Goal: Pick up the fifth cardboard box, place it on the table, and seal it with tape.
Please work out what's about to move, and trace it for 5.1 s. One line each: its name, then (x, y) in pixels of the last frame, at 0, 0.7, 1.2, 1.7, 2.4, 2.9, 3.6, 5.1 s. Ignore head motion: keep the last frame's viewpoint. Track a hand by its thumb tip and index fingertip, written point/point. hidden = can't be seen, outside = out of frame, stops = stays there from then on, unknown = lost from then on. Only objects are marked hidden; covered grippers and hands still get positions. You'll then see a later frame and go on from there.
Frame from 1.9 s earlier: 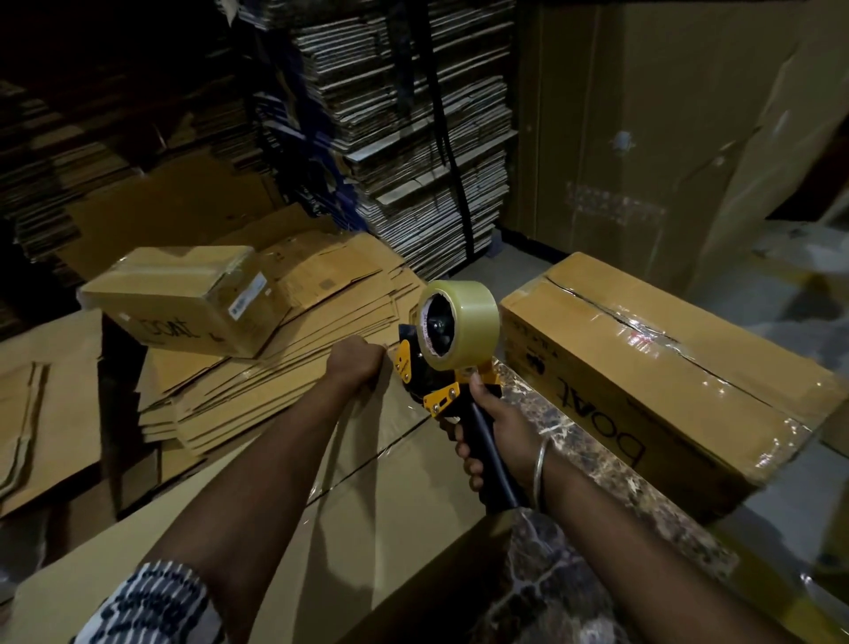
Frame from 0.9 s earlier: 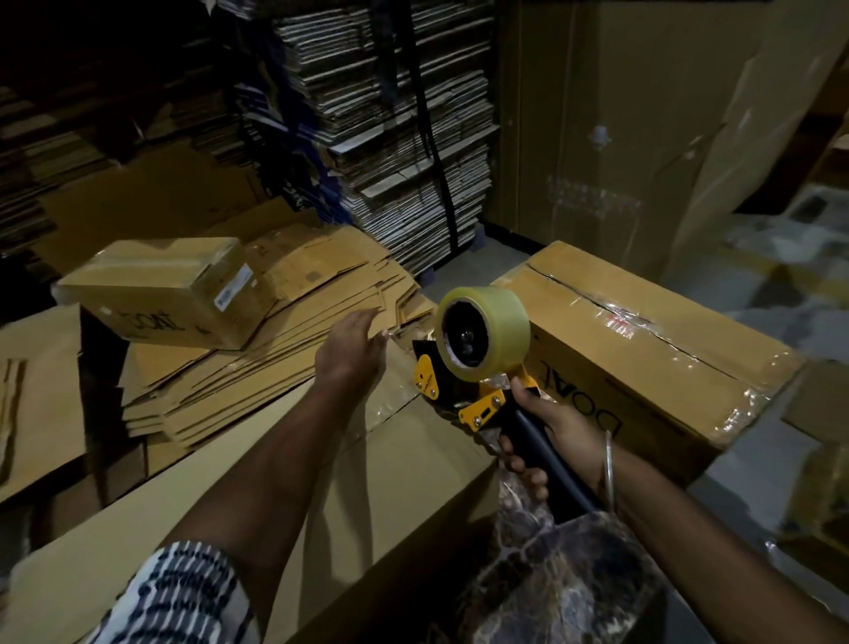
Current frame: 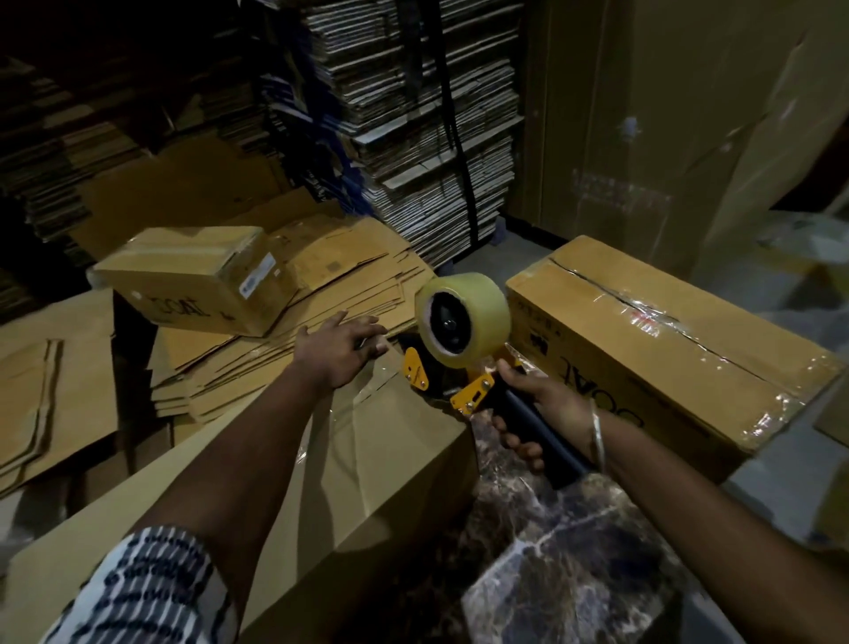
yellow and black tape dispenser: (467, 372) (481, 394) (465, 390) (473, 408) (506, 451) (528, 481) (544, 513) (561, 445)
plain long cardboard box: (292, 505) (270, 507) (249, 509) (234, 517) (222, 521) (222, 523) (229, 516) (244, 506)
left hand: (385, 342)/(383, 327) (412, 377)/(410, 370) (389, 363)/(388, 358) (408, 378)/(411, 375) (413, 379)/(410, 374) (415, 377)/(410, 371) (456, 414)/(463, 415) (457, 408)/(448, 412)
right hand: (492, 361)/(501, 430) (515, 388)/(520, 461) (495, 386)/(507, 454) (503, 407)/(513, 476) (541, 473)/(542, 526) (559, 504)/(554, 544) (578, 544)/(559, 569) (565, 485)/(578, 485)

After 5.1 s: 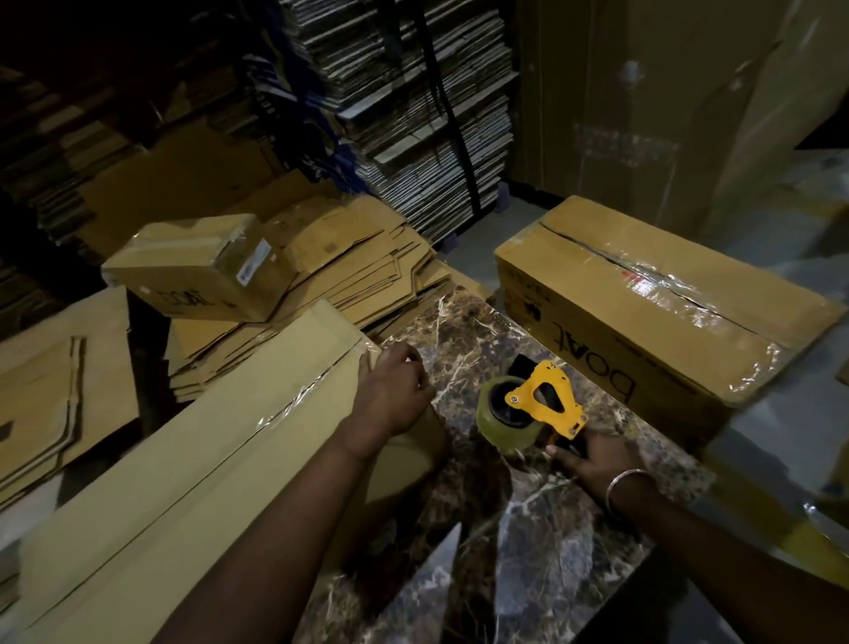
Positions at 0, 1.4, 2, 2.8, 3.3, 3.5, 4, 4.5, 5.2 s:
plain long cardboard box: (232, 478) (211, 522) (215, 522) (207, 535) (201, 543) (204, 536) (202, 540) (208, 522) (215, 523)
left hand: (433, 379)/(426, 382) (424, 399)/(393, 362) (385, 403)/(372, 375) (377, 435)/(353, 382) (334, 433)/(321, 394) (316, 426)/(317, 394) (329, 354)/(320, 335) (330, 334)/(319, 348) (313, 330)/(307, 361)
right hand: (547, 447)/(562, 446) (453, 390)/(448, 369) (433, 425)/(424, 424) (396, 389)/(376, 388) (329, 369)/(342, 346) (323, 387)/(334, 346) (332, 384)/(340, 348) (327, 385)/(334, 352) (327, 388)/(334, 355)

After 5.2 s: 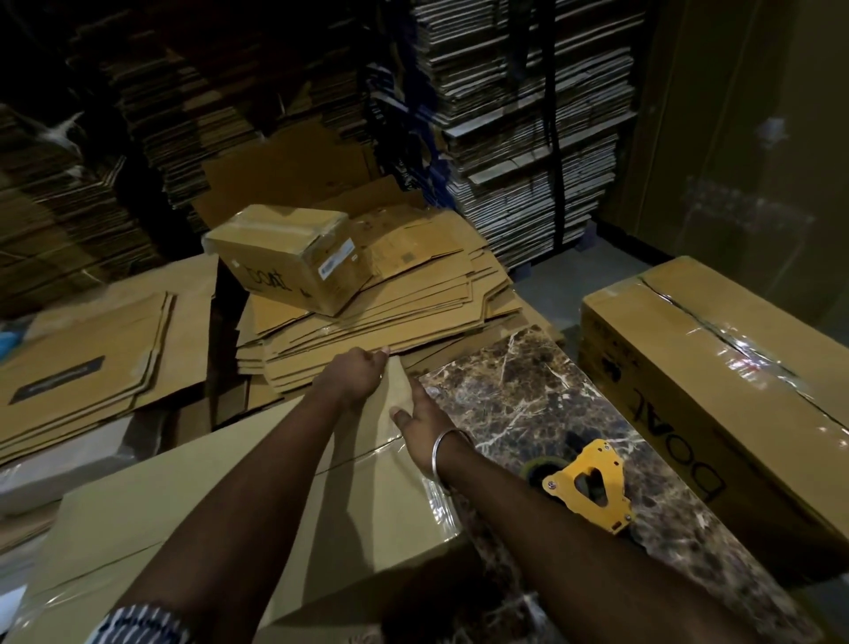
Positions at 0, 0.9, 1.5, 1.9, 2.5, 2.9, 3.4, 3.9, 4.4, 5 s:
plain long cardboard box: (259, 518) (244, 543) (210, 571) (208, 566) (210, 567) (202, 572) (211, 571) (207, 570) (231, 564) (211, 592)
left hand: (389, 345)/(373, 373) (329, 519)/(337, 469) (272, 553)/(273, 492) (270, 553)/(269, 493) (224, 574)/(213, 510) (180, 601)/(170, 530) (185, 597)/(166, 530) (47, 625)/(18, 584) outside/(30, 634) outside
right hand: (392, 409)/(403, 376) (386, 412)/(410, 401) (386, 479)/(394, 471) (380, 482)/(394, 473) (373, 476)/(381, 443) (344, 483)/(384, 436) (230, 544)/(302, 468) (180, 567)/(231, 495) (167, 583)/(213, 502) outside/(68, 603)

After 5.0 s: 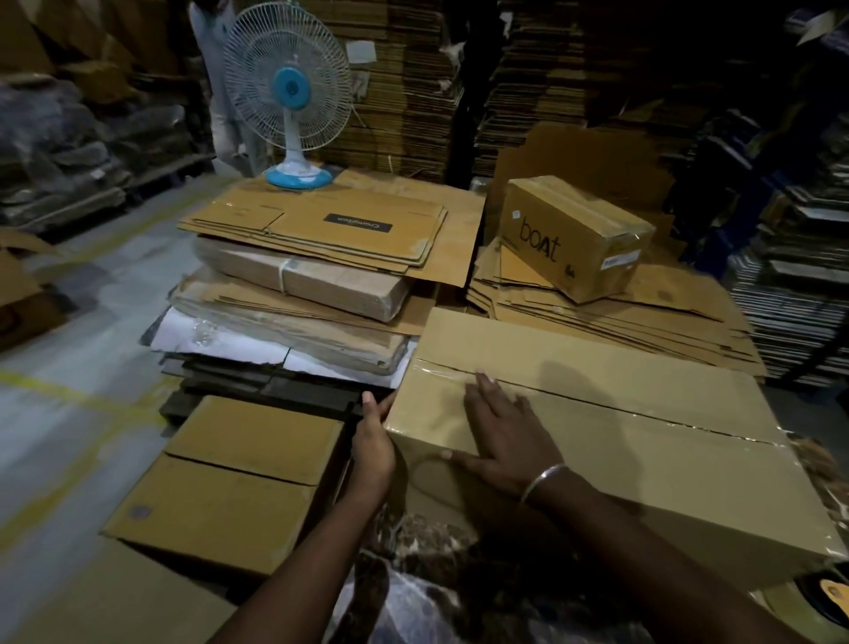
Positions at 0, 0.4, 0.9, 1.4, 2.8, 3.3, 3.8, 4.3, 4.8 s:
plain long cardboard box: (597, 445) (608, 445) (599, 444) (583, 439) (595, 437) (572, 420) (539, 409) (602, 438) (613, 438)
left hand: (369, 390)/(406, 400) (382, 398)/(405, 404) (392, 444)/(391, 429) (385, 446)/(386, 437) (446, 316)/(441, 310) (417, 327)/(413, 321) (408, 403)/(407, 393) (518, 446)/(497, 427) (565, 408)/(550, 388)
right hand: (441, 448)/(470, 378) (404, 455)/(431, 376) (403, 454)/(431, 376) (412, 435)/(436, 372) (427, 415)/(454, 367) (440, 419)/(452, 395) (524, 439)/(519, 426) (637, 444)/(668, 440) (657, 442)/(681, 470)

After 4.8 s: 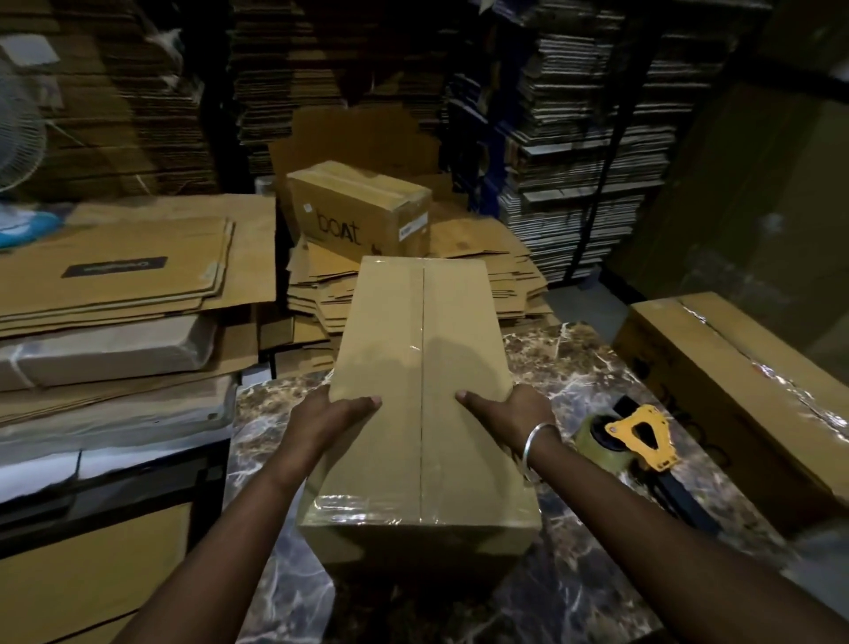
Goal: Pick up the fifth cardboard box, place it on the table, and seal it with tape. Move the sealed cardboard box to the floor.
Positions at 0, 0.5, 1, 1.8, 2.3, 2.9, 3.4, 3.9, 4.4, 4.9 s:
plain long cardboard box: (422, 405) (579, 325) outside outside outside (759, 438) (743, 451) (756, 450) (756, 450) hidden
left hand: (376, 395)/(359, 383) (546, 284)/(512, 293) outside/(835, 220) outside outside/(828, 358) (772, 459)/(744, 453) (767, 481)/(738, 469) outside/(820, 388) outside (770, 329)/(758, 325)
right hand: (458, 390)/(487, 401) (645, 282)/(670, 294) outside outside outside (799, 456)/(790, 446) (785, 472)/(775, 457) (847, 389)/(843, 395) outside (775, 348)/(771, 355)

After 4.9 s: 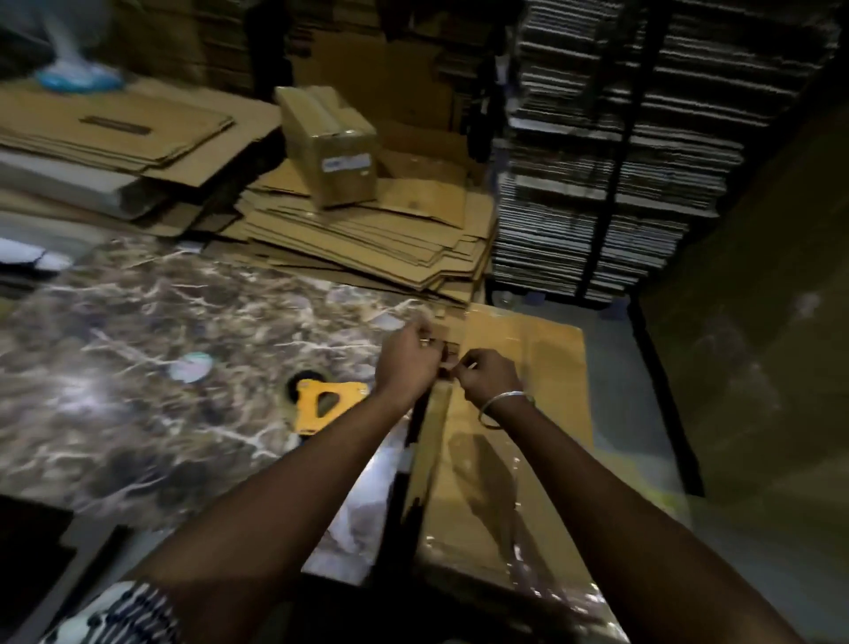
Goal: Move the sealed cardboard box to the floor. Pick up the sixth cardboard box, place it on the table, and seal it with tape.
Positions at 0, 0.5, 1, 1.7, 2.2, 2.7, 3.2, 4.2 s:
left hand: (438, 340)/(436, 332) (155, 362)/(152, 354) outside outside outside outside outside outside
right hand: (452, 367)/(454, 375) (211, 387)/(213, 394) outside outside outside outside outside outside

